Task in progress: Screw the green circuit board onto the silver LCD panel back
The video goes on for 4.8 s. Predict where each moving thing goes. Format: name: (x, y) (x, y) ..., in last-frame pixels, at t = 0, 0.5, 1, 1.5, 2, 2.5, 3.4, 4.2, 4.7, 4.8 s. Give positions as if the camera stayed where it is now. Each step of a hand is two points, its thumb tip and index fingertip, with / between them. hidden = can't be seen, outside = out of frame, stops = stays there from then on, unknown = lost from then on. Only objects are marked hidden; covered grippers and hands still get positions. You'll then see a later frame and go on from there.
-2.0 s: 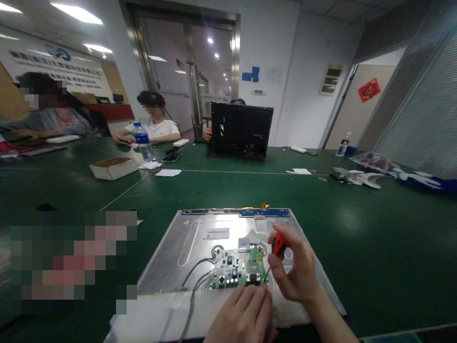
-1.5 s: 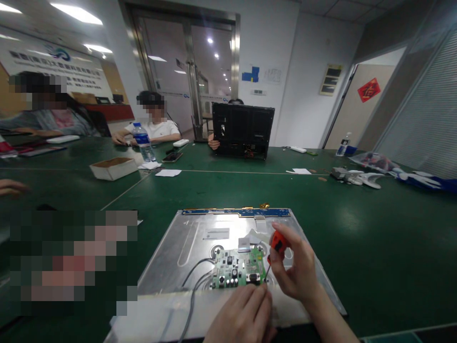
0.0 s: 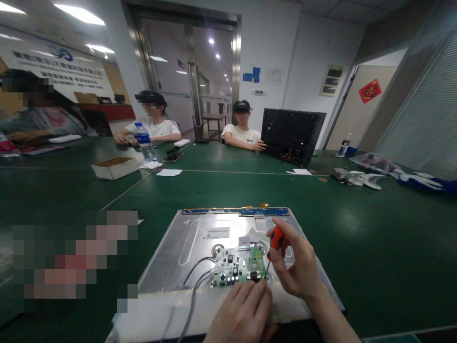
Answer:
right hand: (273, 248)/(271, 222) (269, 247)/(271, 224) (271, 244)/(273, 230) (276, 247)/(272, 222) (271, 248)/(272, 227) (272, 245)/(273, 227) (273, 246)/(276, 230) (273, 245)/(274, 231) (277, 248)/(276, 227) (274, 247)/(275, 231)

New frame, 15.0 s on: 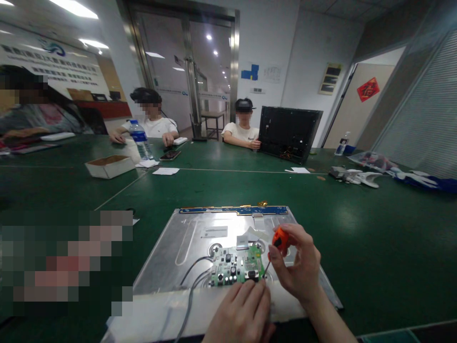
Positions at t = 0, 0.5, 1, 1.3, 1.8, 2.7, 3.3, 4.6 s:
right hand: (274, 246)/(278, 230) (277, 244)/(275, 226) (271, 244)/(278, 229) (281, 247)/(279, 226) (272, 243)/(274, 223) stops

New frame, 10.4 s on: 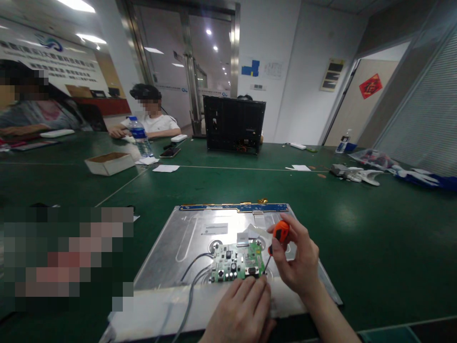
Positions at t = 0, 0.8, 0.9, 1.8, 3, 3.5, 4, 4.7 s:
orange-handled screwdriver: (279, 236) (278, 238) (278, 237) (274, 236) (280, 238) (319, 238) (288, 249) (304, 251)
silver LCD panel with green circuit board: (232, 259) (232, 259) (232, 259) (232, 259) (232, 259) (232, 259) (230, 260) (243, 256)
left hand: (272, 309)/(273, 291) (270, 307)/(272, 290) (270, 307)/(272, 290) (271, 309)/(272, 291) (271, 308)/(272, 291) (270, 327)/(273, 308) (183, 263)/(177, 249) (182, 260)/(174, 256)
right hand: (275, 240)/(279, 215) (269, 239)/(279, 222) (269, 239)/(279, 223) (273, 241)/(274, 218) (277, 243)/(281, 220) (305, 243)/(318, 222) (288, 250)/(288, 255) (304, 252)/(301, 252)

